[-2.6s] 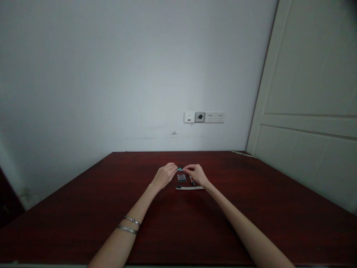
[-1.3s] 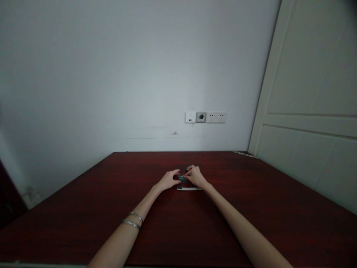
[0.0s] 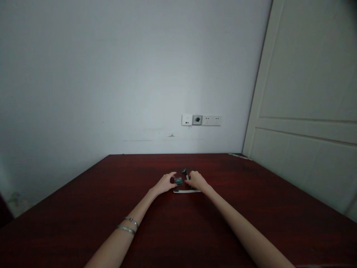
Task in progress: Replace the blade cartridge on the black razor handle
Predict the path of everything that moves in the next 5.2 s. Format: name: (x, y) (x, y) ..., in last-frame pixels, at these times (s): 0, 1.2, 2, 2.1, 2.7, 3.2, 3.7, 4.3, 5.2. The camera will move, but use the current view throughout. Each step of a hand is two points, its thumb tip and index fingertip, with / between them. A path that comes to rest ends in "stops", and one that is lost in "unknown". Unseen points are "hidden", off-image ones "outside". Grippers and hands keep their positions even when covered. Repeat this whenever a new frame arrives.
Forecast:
black and silver razor handle: (188, 177) (229, 173) (235, 174) (236, 174) (237, 179) stops
white toothbrush: (187, 191) (187, 191) (187, 191) (187, 191) (187, 191) (190, 191) (214, 177) (219, 179) (225, 181)
clear plastic cartridge case: (178, 182) (221, 173) (229, 174) stops
green blade cartridge: (178, 181) (220, 173) (229, 174) stops
green and black blade cartridge: (185, 171) (224, 167) (230, 167) stops
left hand: (177, 185)/(178, 173) (221, 176)/(217, 166) (231, 179)/(226, 168) (231, 180)/(226, 168) (204, 166)/(201, 159) (174, 165)/(174, 163) (173, 167)/(174, 166) (173, 168)/(174, 166) (168, 172)/(169, 170)
right hand: (186, 181)/(189, 179) (231, 177)/(230, 176) (238, 178)/(237, 178) (237, 177)/(238, 179) (212, 182)/(208, 180) (198, 191)/(196, 191) (217, 179)/(217, 180) unknown

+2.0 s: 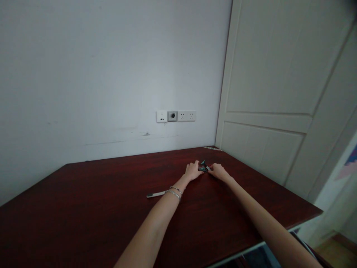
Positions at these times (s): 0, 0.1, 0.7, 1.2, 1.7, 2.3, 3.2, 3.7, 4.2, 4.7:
white toothbrush: (163, 193) (163, 193) (163, 193) (165, 192) (189, 173) (192, 175) (198, 177) stops
left hand: (203, 173)/(199, 163) (204, 174)/(199, 163) (178, 164)/(176, 157) (148, 167)/(148, 165) (147, 170)/(148, 168) (147, 170)/(148, 168) (140, 176)/(142, 174) (148, 179)/(146, 174) stops
right hand: (209, 171)/(209, 171) (209, 171)/(210, 172) (185, 180)/(182, 178) (171, 193)/(169, 193) (190, 176)/(191, 176) unknown

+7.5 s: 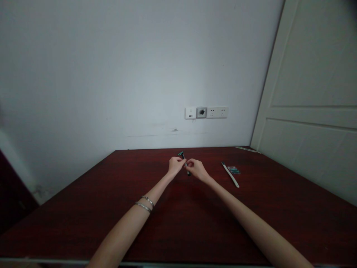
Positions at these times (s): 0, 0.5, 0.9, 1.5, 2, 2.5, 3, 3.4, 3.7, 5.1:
black and silver razor handle: (186, 164) (173, 176) stops
white toothbrush: (231, 175) (231, 175) (231, 175) (230, 175) (228, 174) (206, 174) (186, 181) stops
clear plastic cartridge case: (234, 170) (234, 170) (234, 170) (234, 170) (234, 170) (234, 170) (234, 170) (234, 170) (234, 170) (206, 173)
green blade cartridge: (234, 170) (234, 170) (234, 170) (234, 170) (234, 170) (234, 170) (234, 170) (234, 170) (234, 170) (206, 173)
green and black blade cartridge: (181, 153) (172, 164) (171, 165) (173, 166) stops
left hand: (185, 159)/(185, 163) (174, 171)/(172, 175) (172, 172)/(170, 176) (174, 173)/(170, 174) (175, 173)/(171, 175) (173, 171)/(169, 176) (175, 172)/(170, 176) (174, 171)/(170, 176) (172, 168)/(169, 172) (172, 165)/(172, 170)
right hand: (186, 166)/(186, 166) (212, 160)/(211, 157) (225, 169)/(226, 168) (226, 174)/(227, 173) (226, 173)/(227, 175) (204, 173)/(206, 176) (185, 179)/(186, 179) (183, 179)/(185, 180) (206, 169)/(205, 165) (202, 177)/(203, 164)

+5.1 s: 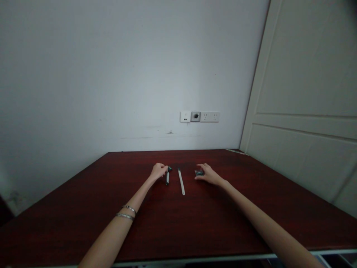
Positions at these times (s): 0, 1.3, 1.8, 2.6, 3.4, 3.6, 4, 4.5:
clear plastic cartridge case: (200, 173) (184, 175) stops
green blade cartridge: (200, 173) hidden hidden (187, 176) stops
left hand: (167, 166)/(167, 172) (168, 177)/(165, 178) (168, 177)/(165, 178) (165, 171)/(162, 175) (157, 169)/(156, 170) (158, 170)/(157, 169) stops
right hand: (196, 178)/(197, 166) (180, 181)/(187, 183) (177, 183)/(181, 186) (188, 180)/(188, 170) (193, 170)/(193, 166) (197, 170)/(197, 167) (197, 171)/(197, 167) (189, 180)/(187, 170)

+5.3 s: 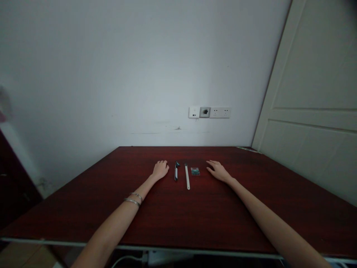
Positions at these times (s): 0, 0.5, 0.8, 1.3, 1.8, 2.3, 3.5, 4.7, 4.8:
black and silver razor handle: (176, 173) (176, 173) (176, 173) (176, 173) (176, 172) (176, 171) (191, 163) (188, 172) (188, 172)
green and black blade cartridge: (178, 164) (178, 164) (178, 164) (178, 164) (178, 164) (178, 163) (191, 153) (182, 161) (184, 161)
left hand: (167, 165)/(167, 164) (167, 166)/(167, 164) (167, 166)/(168, 164) (171, 163)/(169, 166) (179, 172)/(174, 174) (178, 172)/(175, 175) (191, 167)/(189, 173) (174, 157)/(183, 159) (175, 157)/(184, 160)
right hand: (207, 167)/(206, 162) (207, 168)/(207, 164) (207, 168)/(207, 164) (208, 168)/(207, 164) (208, 168)/(207, 164) (208, 168)/(207, 165) (191, 161)/(189, 164) (183, 164)/(186, 171) (185, 163)/(186, 172)

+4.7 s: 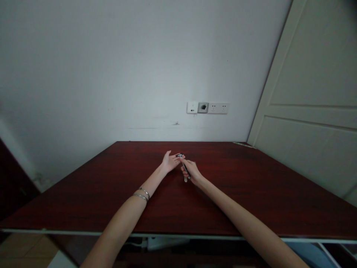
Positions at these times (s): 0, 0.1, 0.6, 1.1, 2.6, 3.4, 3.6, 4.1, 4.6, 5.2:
black and silver razor handle: (185, 165) (185, 166) (185, 166) (184, 167) (184, 166) (186, 150) (183, 149) (180, 151) (179, 149) (178, 152)
white toothbrush: (186, 179) (186, 179) (186, 179) (186, 179) (186, 179) (186, 179) (186, 179) (186, 179) (185, 170) (199, 141)
green and black blade cartridge: (179, 155) (181, 155) (182, 157) (180, 159) (173, 165) (172, 166) (172, 166) (172, 166) (172, 166) hidden
left hand: (172, 152)/(180, 154) (172, 152)/(181, 154) (174, 151)/(184, 152) (175, 152)/(185, 153) (168, 152)/(175, 155) (178, 150)/(180, 152) (184, 153)/(184, 150) (184, 152)/(184, 154) (183, 150)/(182, 152) (180, 154)/(181, 152)
right hand: (181, 158)/(183, 164) (182, 157)/(183, 165) (184, 158)/(183, 168) (183, 160)/(183, 170) (183, 159)/(184, 168) (185, 147)/(184, 149) (182, 147)/(182, 147) (189, 149)/(188, 145) (182, 169)/(182, 164) (200, 148)/(192, 142)

